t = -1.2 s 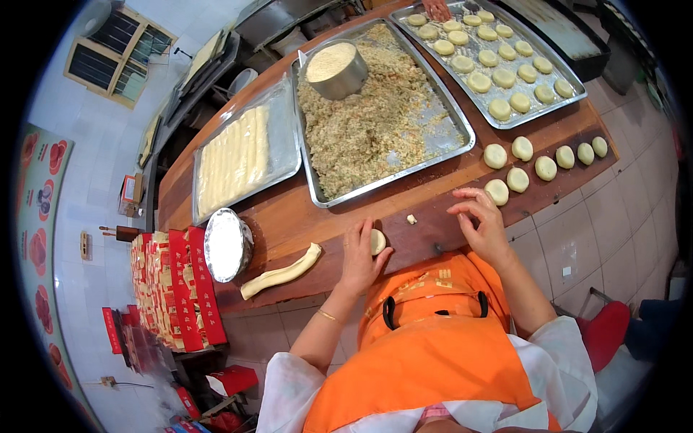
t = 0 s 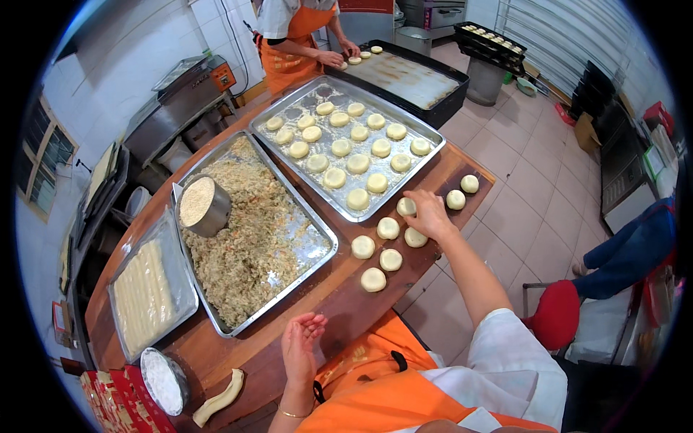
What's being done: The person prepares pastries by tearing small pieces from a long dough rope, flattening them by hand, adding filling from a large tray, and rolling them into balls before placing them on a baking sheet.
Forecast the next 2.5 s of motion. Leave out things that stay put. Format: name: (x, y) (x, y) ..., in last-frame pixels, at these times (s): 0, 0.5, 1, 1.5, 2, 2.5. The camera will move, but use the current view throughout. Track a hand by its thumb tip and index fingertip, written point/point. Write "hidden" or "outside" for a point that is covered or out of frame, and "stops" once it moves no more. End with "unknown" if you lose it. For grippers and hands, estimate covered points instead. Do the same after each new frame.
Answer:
long dough rope: (223, 399) (217, 404) (219, 402) (251, 390) (269, 374) (263, 374)
left hand: (293, 323)/(310, 316) (245, 387)/(227, 374) (223, 413)/(206, 401) (245, 406)/(235, 395) (285, 373)/(279, 369) (274, 381)/(247, 368)
right hand: (409, 213)/(409, 191) (308, 315)/(301, 311) (246, 381)/(239, 371) (302, 352)/(293, 344) (310, 354)/(306, 353) (284, 382)/(263, 372)

